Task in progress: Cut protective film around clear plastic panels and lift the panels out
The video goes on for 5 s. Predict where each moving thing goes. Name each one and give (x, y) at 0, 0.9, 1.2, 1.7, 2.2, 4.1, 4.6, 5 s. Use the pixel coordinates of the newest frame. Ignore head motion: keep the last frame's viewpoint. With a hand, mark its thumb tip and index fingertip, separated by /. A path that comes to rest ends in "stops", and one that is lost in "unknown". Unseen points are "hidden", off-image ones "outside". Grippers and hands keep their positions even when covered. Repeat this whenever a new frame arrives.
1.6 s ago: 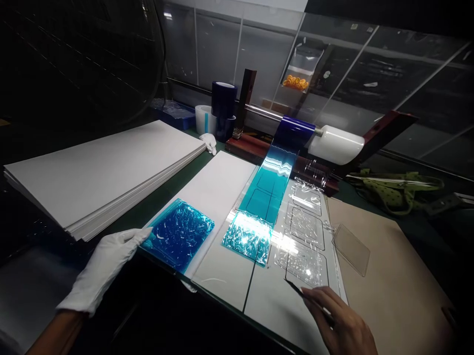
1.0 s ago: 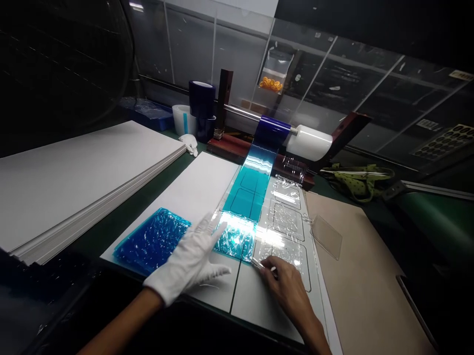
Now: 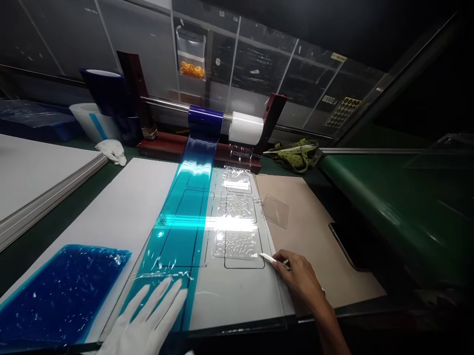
slim metal craft knife: (280, 264) (300, 274) (289, 274) (240, 268) (296, 274) (188, 260) (219, 258) (220, 304)
blue protective film strip: (180, 225) (182, 226) (182, 226) (182, 226) (182, 226) (179, 209) (179, 211) (181, 206)
clear protective film strip: (238, 197) (240, 213) (239, 213) (237, 211) (239, 212) (240, 191) stops
clear plastic panel: (154, 308) (155, 302) (155, 302) (155, 302) (155, 302) (157, 305) (162, 301) (164, 300)
clear plastic panel: (236, 243) (238, 294) (236, 297) (230, 296) (235, 297) (173, 244) stops
clear plastic panel: (238, 207) (240, 245) (240, 250) stops
clear plastic panel: (238, 179) (241, 206) stops
left hand: (193, 329)/(195, 275) (223, 313)/(244, 292) (236, 348)/(241, 308) (208, 312)/(210, 286) (214, 344)/(216, 317) (132, 293)/(138, 279) (128, 298)/(135, 278) outside/(152, 290)
right hand: (277, 261)/(272, 264) (296, 270)/(291, 271) (283, 269)/(277, 268) (230, 265)/(227, 272) (282, 269)/(279, 279) (173, 258)/(171, 266) (205, 254)/(202, 266) (215, 299)/(206, 309)

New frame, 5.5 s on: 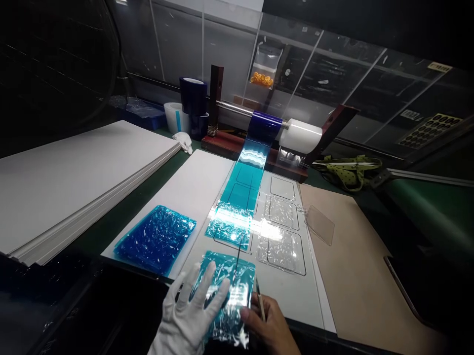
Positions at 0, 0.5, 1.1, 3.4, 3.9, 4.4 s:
slim metal craft knife: (261, 304) (277, 304) (276, 273) (344, 247) (324, 282) (338, 284)
clear plastic panel: (226, 291) (198, 264) (162, 238) (140, 239) stops
clear plastic panel: (281, 248) (281, 248) (281, 248) (282, 247) (278, 247) (272, 251)
left hand: (205, 298)/(226, 281) (167, 253)/(161, 243) (149, 220)/(143, 209) (273, 237)/(267, 231) (268, 259)/(270, 248) (257, 241)/(276, 246)
right hand: (246, 310)/(233, 309) (252, 313)/(242, 290) (274, 270)/(268, 261) (328, 239)/(324, 248) (313, 276)/(313, 284) (332, 277)/(328, 286)

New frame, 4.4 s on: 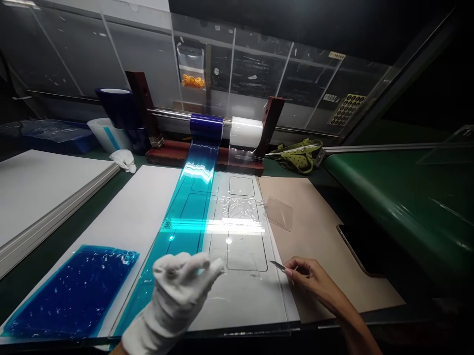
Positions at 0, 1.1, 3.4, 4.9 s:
slim metal craft knife: (290, 272) (235, 287) (266, 256) (345, 282)
clear plastic panel: (226, 258) (173, 248) stops
left hand: (200, 257)/(220, 256) (145, 249)/(144, 243) unknown
right hand: (283, 268)/(284, 276) (241, 285)/(238, 284) (271, 252)/(271, 252) (266, 197)/(268, 194)

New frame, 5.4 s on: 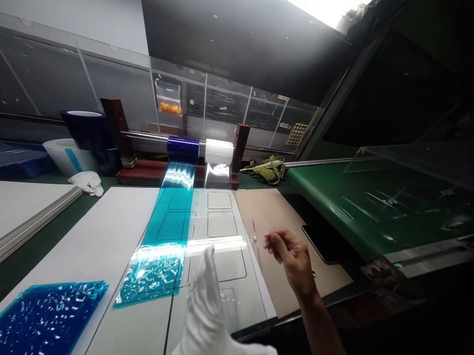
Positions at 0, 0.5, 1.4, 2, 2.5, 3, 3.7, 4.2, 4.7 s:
slim metal craft knife: (312, 272) (312, 272) (312, 272) (312, 272) (312, 272) (299, 270) outside hidden hidden
clear plastic panel: (256, 245) (239, 321) (231, 330) (238, 351) hidden hidden outside hidden hidden
left hand: (258, 331)/(207, 261) (245, 339)/(241, 272) (250, 352)/(253, 292) outside/(259, 307) unknown
right hand: (269, 235)/(263, 239) (291, 284)/(268, 281) (265, 317)/(262, 338) (271, 322)/(272, 342) outside (280, 253)/(281, 250) unknown

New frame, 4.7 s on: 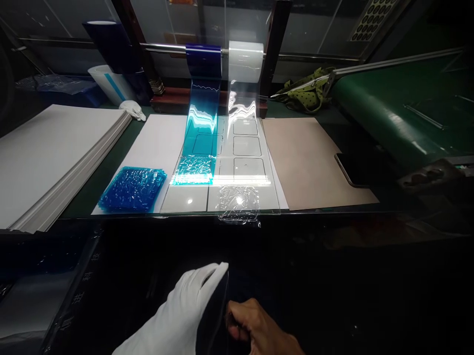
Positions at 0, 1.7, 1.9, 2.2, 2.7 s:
clear plastic panel: (217, 311) (224, 184) (224, 181) (237, 158) (237, 158)
left hand: (223, 297)/(234, 287) (211, 164)/(196, 160) (225, 170)/(203, 152) (212, 193)/(175, 176) (216, 205)/(185, 189)

